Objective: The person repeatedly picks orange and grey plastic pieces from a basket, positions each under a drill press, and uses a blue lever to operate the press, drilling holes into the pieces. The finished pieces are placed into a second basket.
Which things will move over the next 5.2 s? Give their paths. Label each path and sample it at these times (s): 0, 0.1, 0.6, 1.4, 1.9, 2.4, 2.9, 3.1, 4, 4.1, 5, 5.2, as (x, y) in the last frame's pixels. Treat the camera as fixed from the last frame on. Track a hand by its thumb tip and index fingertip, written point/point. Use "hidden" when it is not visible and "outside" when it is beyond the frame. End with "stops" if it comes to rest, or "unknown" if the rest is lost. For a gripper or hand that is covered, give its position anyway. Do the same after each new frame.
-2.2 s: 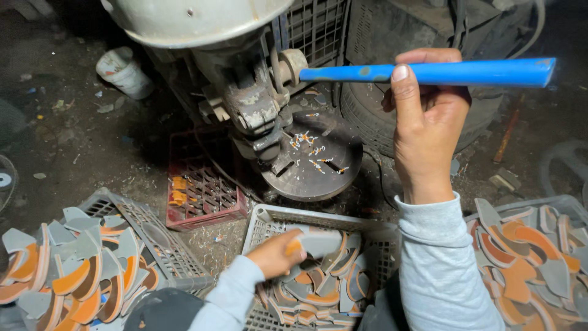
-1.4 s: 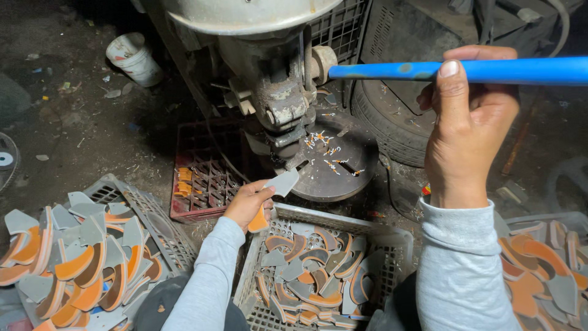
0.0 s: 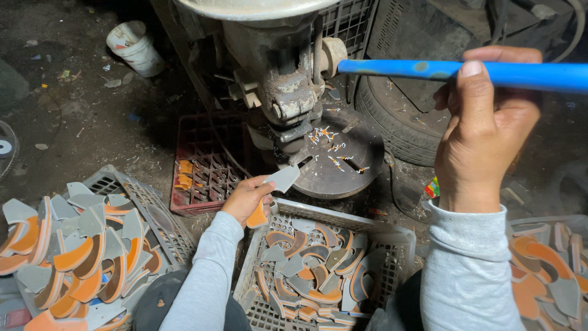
blue drill press lever: (473, 74) (473, 81) (418, 139) (479, 61) (471, 28) (464, 52) (460, 66) (462, 89) (411, 143) (475, 87) (464, 24) (462, 33)
curved orange and grey plastic piece: (269, 190) (269, 191) (268, 190) (270, 195) (283, 179) (278, 179) (274, 179) (272, 180) (273, 184) (277, 181) (270, 176) (269, 175)
left hand: (274, 185)/(279, 179) (274, 185)/(279, 179) (272, 182)/(278, 191) (270, 184)/(277, 190) (280, 176)/(286, 183) (281, 175)/(285, 183) (281, 175)/(286, 183) (281, 176)/(286, 184) (285, 174)/(287, 183) (284, 173)/(287, 183) (277, 166)/(281, 178) (277, 167)/(281, 178)
right hand: (472, 64)/(475, 68) (474, 73)/(477, 75) (437, 152)/(441, 145) (478, 58)/(473, 62) (480, 18)/(477, 26) (474, 43)/(477, 49) (469, 59)/(474, 66) (467, 86)/(470, 89) (432, 152)/(434, 142) (476, 93)/(471, 89) (481, 10)/(485, 16) (477, 23)/(480, 26)

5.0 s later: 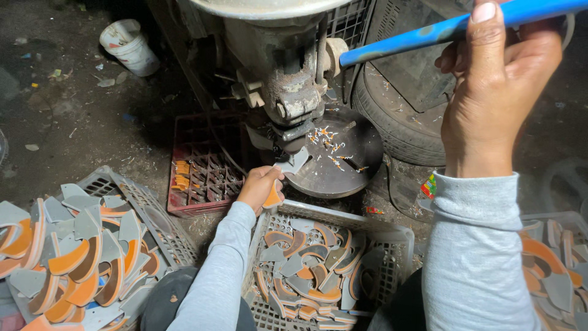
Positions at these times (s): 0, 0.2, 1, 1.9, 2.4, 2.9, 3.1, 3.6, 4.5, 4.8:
blue drill press lever: (469, 26) (467, 35) (457, 122) (488, 14) (475, 15) (503, 62) (520, 59) (507, 69) (504, 70) (503, 26)
curved orange and grey plastic piece: (282, 174) (281, 173) (282, 174) (284, 172) (196, 211) (28, 292) stops
curved brown and grey plastic piece with orange edge: hidden hidden hidden hidden hidden hidden hidden (321, 290) (279, 199) (276, 195)
left hand: (278, 166)/(282, 178) (278, 167)/(282, 178) (279, 166)/(283, 179) (279, 168)/(282, 178) (192, 216)/(190, 213) (272, 253)/(273, 249) (288, 303)/(289, 294) (334, 285)/(333, 280) (279, 195)/(285, 197) (277, 187)/(285, 187)
right hand: (486, 13)/(488, 19) (482, 25)/(484, 28) (462, 123)/(464, 119) (497, 5)/(495, 13) outside/(483, 10) (488, 53)/(493, 57) (495, 55)/(499, 58) (479, 67)/(483, 65) (479, 62)/(484, 65) (486, 16)/(491, 22)

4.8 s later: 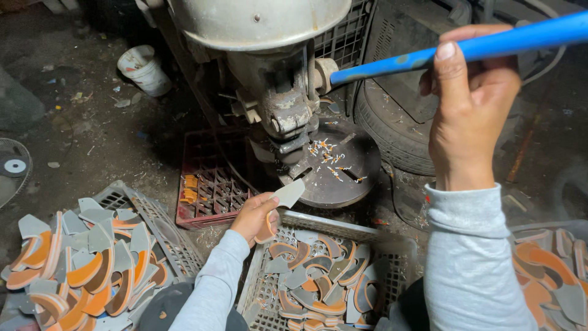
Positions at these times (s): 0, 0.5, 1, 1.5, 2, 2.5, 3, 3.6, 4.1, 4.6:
blue drill press lever: (461, 52) (456, 51) (450, 72) (450, 115) (397, 152) (392, 152) (436, 23) (450, 56) (447, 76) (405, 150)
curved brown and grey plastic piece with orange edge: (277, 206) (274, 205) (275, 205) (273, 205) (275, 202) (272, 203) (280, 193) (287, 192) stops
left hand: (278, 199)/(286, 198) (274, 198)/(280, 193) (274, 198)/(279, 193) (272, 197)/(279, 192) (271, 194)/(278, 205) (271, 194)/(276, 206) (272, 190)/(282, 196) (281, 188)/(289, 196) stops
right hand: (444, 43)/(452, 47) (443, 44)/(449, 46) (442, 71)/(454, 69) (443, 112)/(452, 108) (413, 169)/(417, 160) (410, 168)/(413, 156) (438, 6)/(445, 8) (444, 47)/(451, 50) (446, 74)/(457, 70) (424, 166)/(429, 155)

